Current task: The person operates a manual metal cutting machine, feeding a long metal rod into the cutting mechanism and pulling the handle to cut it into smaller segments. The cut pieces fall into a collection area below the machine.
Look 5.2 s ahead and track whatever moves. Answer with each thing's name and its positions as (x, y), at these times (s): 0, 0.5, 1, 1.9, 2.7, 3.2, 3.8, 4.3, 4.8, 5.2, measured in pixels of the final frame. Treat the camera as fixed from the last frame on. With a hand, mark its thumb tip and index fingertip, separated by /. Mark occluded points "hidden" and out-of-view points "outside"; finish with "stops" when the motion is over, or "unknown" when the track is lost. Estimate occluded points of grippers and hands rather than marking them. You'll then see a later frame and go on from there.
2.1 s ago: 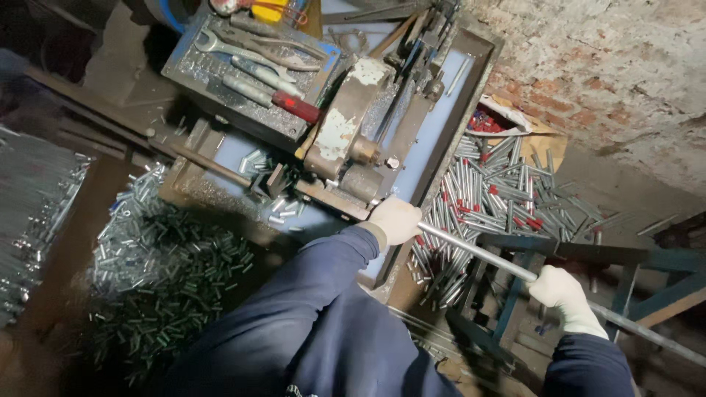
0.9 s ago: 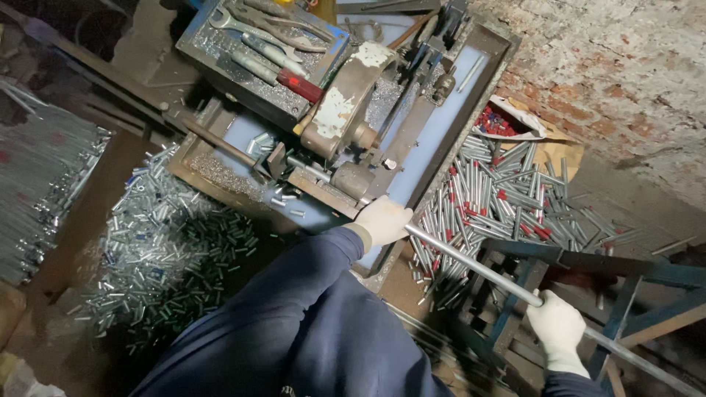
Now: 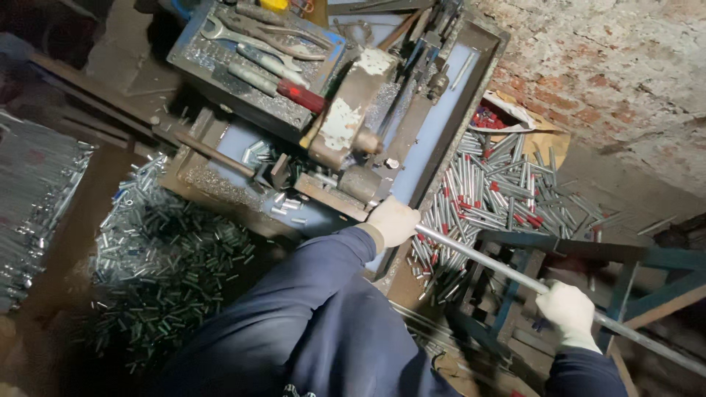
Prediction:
right hand: (544, 295)/(549, 298) (546, 292)/(545, 279) (517, 284)/(534, 285) (521, 281)/(535, 286) (554, 312)/(554, 294) (536, 296)/(541, 297) (544, 295)/(547, 293) (547, 288)/(550, 278) (509, 274)/(528, 292) (509, 290)/(530, 293)

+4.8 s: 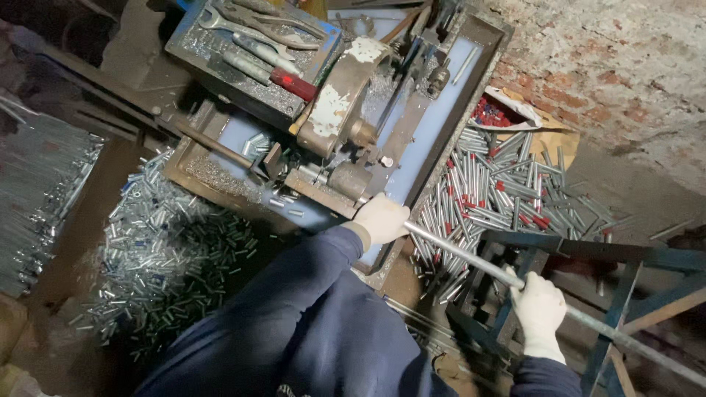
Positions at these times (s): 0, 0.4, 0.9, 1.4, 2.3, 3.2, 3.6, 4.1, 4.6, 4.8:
long silver metal rod: (499, 273) (503, 274) (506, 261) (503, 263) (505, 268) (500, 257) (501, 264) (504, 271) (507, 259) (509, 257)
left hand: (409, 230)/(399, 224) (410, 232)/(403, 223) (416, 222)/(408, 215) (414, 222)/(402, 216) (411, 221)/(403, 219) (417, 219)/(405, 213) (410, 220)/(401, 214) (410, 226)/(404, 219) (417, 220)/(411, 210) (420, 217)/(411, 212)
right hand: (508, 274)/(528, 292) (509, 290)/(531, 294) (526, 280)/(538, 283) (551, 292)/(556, 287) (538, 291)/(543, 294) (541, 273)/(545, 281) (515, 280)/(534, 283) (518, 286)/(534, 290) (526, 276)/(539, 279) (531, 274)/(533, 271)

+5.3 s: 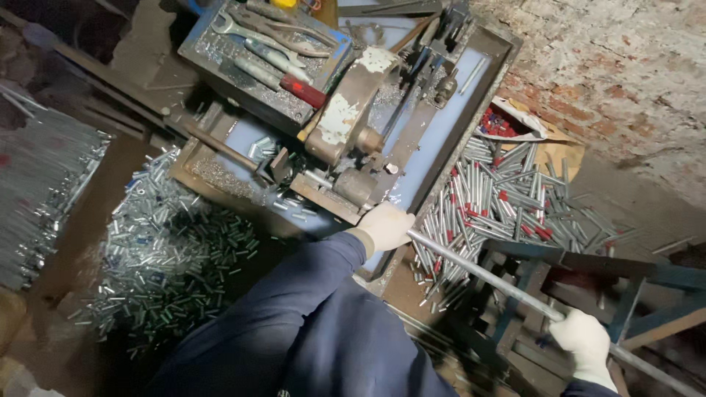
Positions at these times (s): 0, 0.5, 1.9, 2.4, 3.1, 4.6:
long silver metal rod: (503, 287) (500, 284) (500, 283) (502, 279) (500, 270) (506, 268)
left hand: (409, 236)/(402, 228) (408, 234)/(402, 228) (407, 233)/(400, 225) (409, 232)/(404, 228) (415, 227)/(407, 220) (419, 223)/(409, 218)
right hand: (553, 325)/(563, 326) (552, 305)/(555, 320) (529, 304)/(536, 307) (542, 300)/(544, 308) (544, 288)/(552, 300) (525, 289)/(536, 289)

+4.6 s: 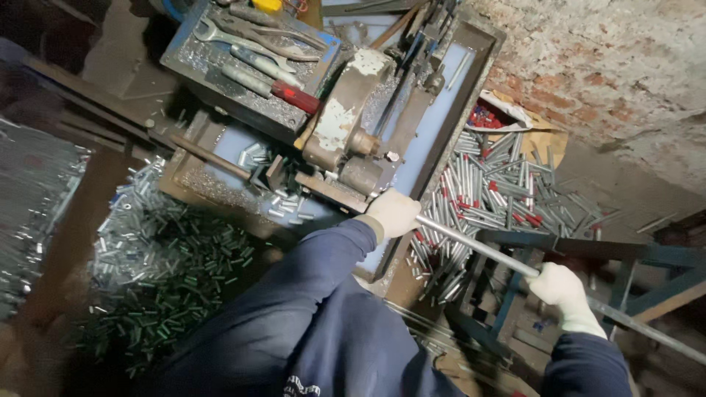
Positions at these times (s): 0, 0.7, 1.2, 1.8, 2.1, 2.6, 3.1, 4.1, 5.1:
long silver metal rod: (507, 261) (504, 278) (500, 276) (502, 276) (505, 272) (501, 266) (502, 262) (507, 270) (502, 275)
left hand: (420, 223)/(410, 218) (411, 241)/(404, 232) (406, 232)/(399, 226) (406, 232)/(401, 226) (411, 233)/(403, 228) (412, 230)/(405, 224) (413, 223)/(404, 217) (415, 235)/(407, 226) (412, 236)/(403, 228)
right hand: (526, 279)/(536, 279) (546, 302)/(557, 304) (529, 294)/(532, 298) (532, 290)/(537, 298) (535, 281)/(542, 294) (538, 278)/(541, 287) (530, 270)/(545, 281) (518, 280)/(530, 286) (551, 293)/(554, 303)

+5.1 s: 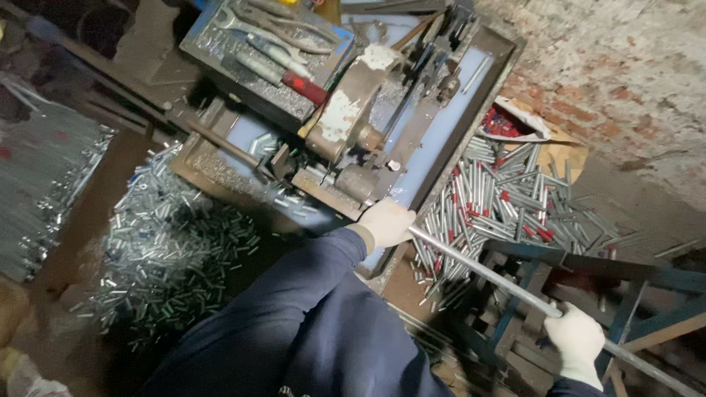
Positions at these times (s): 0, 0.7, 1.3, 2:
right hand: (552, 307)/(555, 317) (533, 307)/(547, 312) (538, 305)/(540, 311) (539, 305)/(546, 310)

